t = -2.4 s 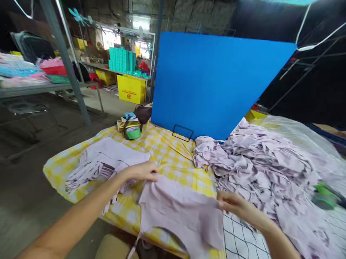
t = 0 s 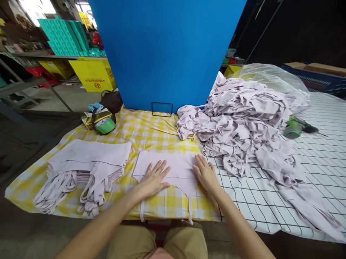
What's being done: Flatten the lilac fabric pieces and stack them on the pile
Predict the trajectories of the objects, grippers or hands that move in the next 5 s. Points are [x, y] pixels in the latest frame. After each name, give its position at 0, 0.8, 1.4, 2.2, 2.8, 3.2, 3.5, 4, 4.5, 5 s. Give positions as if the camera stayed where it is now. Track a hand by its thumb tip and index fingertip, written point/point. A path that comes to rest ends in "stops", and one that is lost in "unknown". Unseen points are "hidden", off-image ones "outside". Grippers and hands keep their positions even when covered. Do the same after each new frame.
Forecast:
right hand: [194, 165]/[192, 158] [209, 240]/[207, 255] [186, 224]/[184, 222] unknown

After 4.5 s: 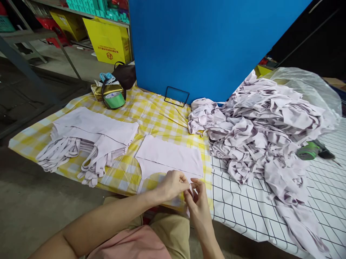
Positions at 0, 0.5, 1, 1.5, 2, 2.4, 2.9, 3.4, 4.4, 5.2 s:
lilac fabric piece with straps: [169, 160] [169, 159] [169, 157] [169, 158] [169, 158] [169, 157] [169, 160] [169, 161] [160, 160] [165, 156]
left hand: [186, 186]/[185, 190] [183, 176]/[183, 177] [181, 166]/[183, 168] [183, 165]/[184, 166] [182, 165]/[183, 167] [182, 170]/[184, 169] [178, 170]/[185, 170] [166, 165]/[177, 157] [149, 167]/[157, 157] [154, 164]/[158, 158]
right hand: [187, 187]/[189, 182] [193, 182]/[188, 183] [191, 168]/[186, 170] [192, 167]/[187, 170] [190, 167]/[184, 168] [188, 177]/[191, 176] [190, 225]/[194, 213] [188, 234]/[188, 225] [148, 231]/[137, 221] [165, 160]/[163, 171]

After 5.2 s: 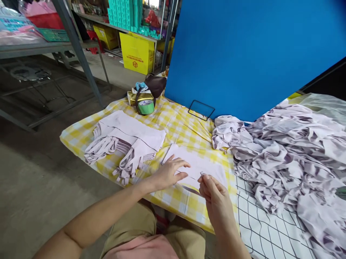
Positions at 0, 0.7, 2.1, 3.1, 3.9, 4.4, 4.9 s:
left hand: [186, 175]/[190, 170] [184, 177]/[184, 182] [185, 168]/[183, 170] [179, 169]/[183, 171] [184, 177]/[189, 167] [182, 175]/[188, 164] [174, 151]/[166, 146]
right hand: [205, 174]/[200, 184] [189, 180]/[188, 193] [191, 170]/[186, 171] [176, 213]/[175, 206] [165, 223]/[164, 207] [189, 240]/[182, 233] [222, 174]/[225, 177]

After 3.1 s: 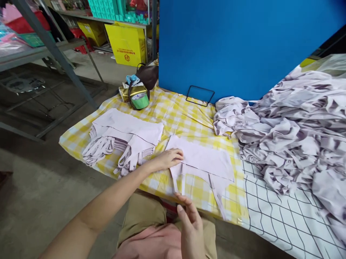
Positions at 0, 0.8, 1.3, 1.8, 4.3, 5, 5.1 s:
lilac fabric piece with straps: [198, 161] [198, 163] [199, 162] [197, 162] [127, 130] stops
lilac fabric piece with straps: hidden hidden hidden hidden [232, 117] [189, 167] [189, 167]
left hand: [181, 161]/[185, 162] [186, 168]/[192, 157] [184, 166]/[190, 154] [174, 143]/[166, 139] [157, 145]/[158, 135] [171, 160]/[175, 158] [170, 161]/[173, 156]
right hand: [180, 205]/[180, 198] [170, 216]/[169, 199] [195, 230]/[188, 224] [228, 160]/[231, 163] [222, 125]/[219, 128] [233, 162]/[232, 172] [239, 162]/[238, 164]

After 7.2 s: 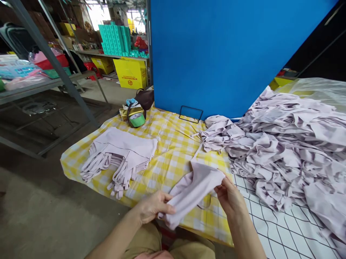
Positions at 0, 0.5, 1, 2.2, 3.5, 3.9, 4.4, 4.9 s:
lilac fabric piece with straps: [192, 190] [191, 195] [186, 199] [194, 191] [233, 194] hidden [212, 233] [191, 191]
left hand: [177, 214]/[181, 206] [188, 208]/[189, 208] [169, 197]/[170, 191] [181, 175]/[183, 181] [166, 160]/[156, 159] [134, 168]/[129, 156] [158, 176]/[153, 177] [165, 162]/[170, 159]
right hand: [219, 173]/[218, 171] [219, 193]/[220, 188] [212, 190]/[213, 201] [210, 173]/[206, 173] outside/[328, 193] unknown

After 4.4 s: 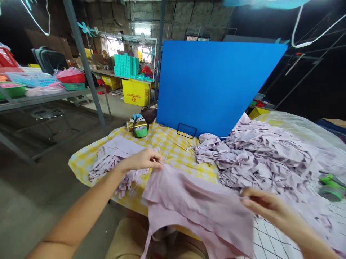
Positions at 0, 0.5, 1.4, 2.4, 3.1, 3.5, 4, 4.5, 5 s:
lilac fabric piece with straps: [199, 210] [184, 193] [181, 187] [181, 186] stops
left hand: [162, 168]/[158, 170] [163, 167]/[168, 165] [187, 197]/[193, 188] outside/[234, 242] [234, 254]/outside [223, 225]/[219, 237] [203, 206]/[203, 206] [194, 195]/[194, 196] [195, 193]/[195, 195]
right hand: [232, 196]/[236, 201] [209, 185]/[209, 186] [201, 244]/[199, 248] outside [233, 251]/[229, 253] [222, 236]/[219, 228] [217, 217]/[210, 216] [204, 200]/[201, 200] [203, 195]/[197, 194]

